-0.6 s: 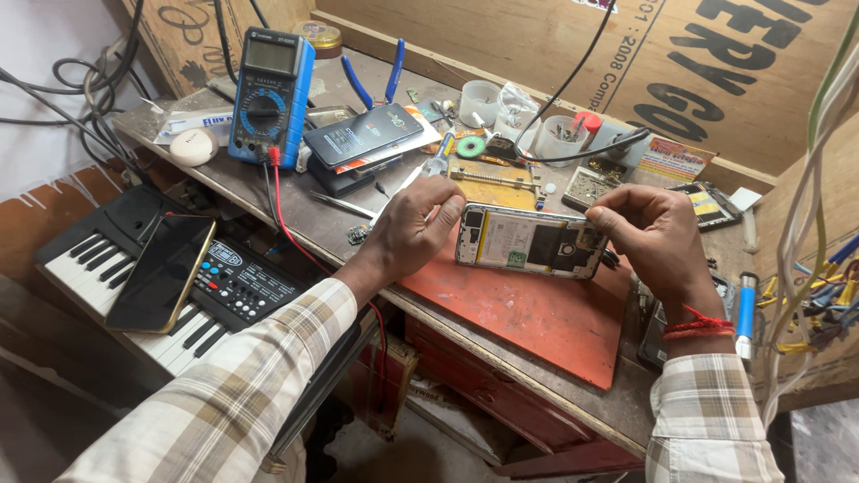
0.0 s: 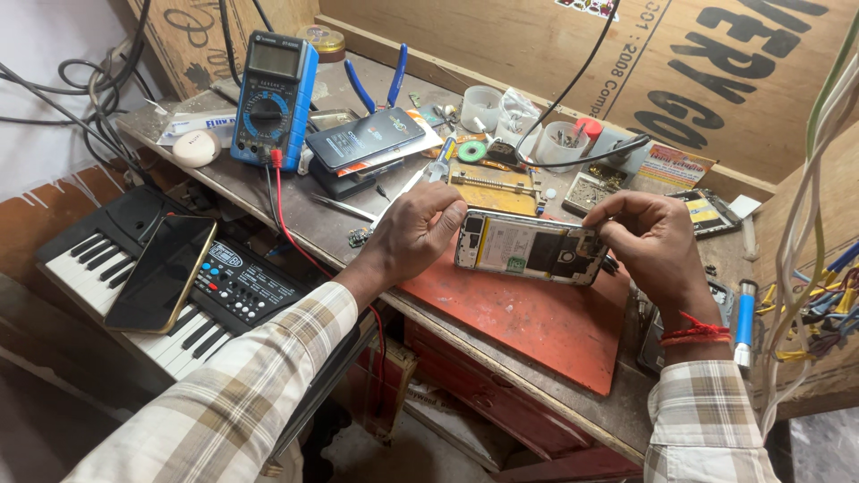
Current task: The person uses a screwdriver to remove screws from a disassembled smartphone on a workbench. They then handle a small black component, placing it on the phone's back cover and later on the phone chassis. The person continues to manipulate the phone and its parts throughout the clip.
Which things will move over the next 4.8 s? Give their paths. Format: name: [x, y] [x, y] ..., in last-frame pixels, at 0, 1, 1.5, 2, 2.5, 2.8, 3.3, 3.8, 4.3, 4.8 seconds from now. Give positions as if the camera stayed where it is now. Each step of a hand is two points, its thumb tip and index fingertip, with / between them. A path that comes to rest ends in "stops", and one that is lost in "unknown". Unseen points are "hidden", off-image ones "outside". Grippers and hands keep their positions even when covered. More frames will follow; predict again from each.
left hand: [462, 206]/[460, 213] [462, 205]/[446, 219] [459, 203]/[440, 224] [460, 204]/[439, 227] [458, 205]/[441, 228] [458, 207]/[439, 230] [455, 203]/[438, 221] [455, 203]/[438, 222] [451, 220]/[436, 237] [449, 222]/[437, 235]
right hand: [607, 226]/[588, 221] [597, 222]/[580, 216] [592, 225]/[577, 216] [590, 228]/[574, 218] [598, 229]/[579, 217] [595, 228]/[578, 218] [610, 208]/[592, 205] [613, 203]/[612, 215] stops

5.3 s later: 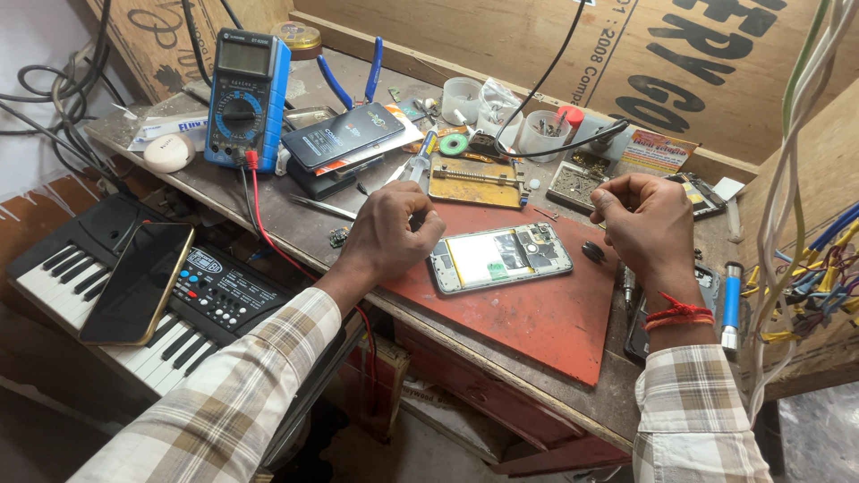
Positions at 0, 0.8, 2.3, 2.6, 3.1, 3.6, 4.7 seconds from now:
small black component: [593, 252] [588, 249] [588, 244] [589, 239] [590, 234] [594, 235] [577, 233]
right hand: [598, 192]/[595, 199] [594, 258]/[594, 238] [600, 234]/[597, 230] [599, 239]/[596, 231] [596, 242]/[599, 237] [598, 244]/[602, 236] [607, 237]/[596, 223]

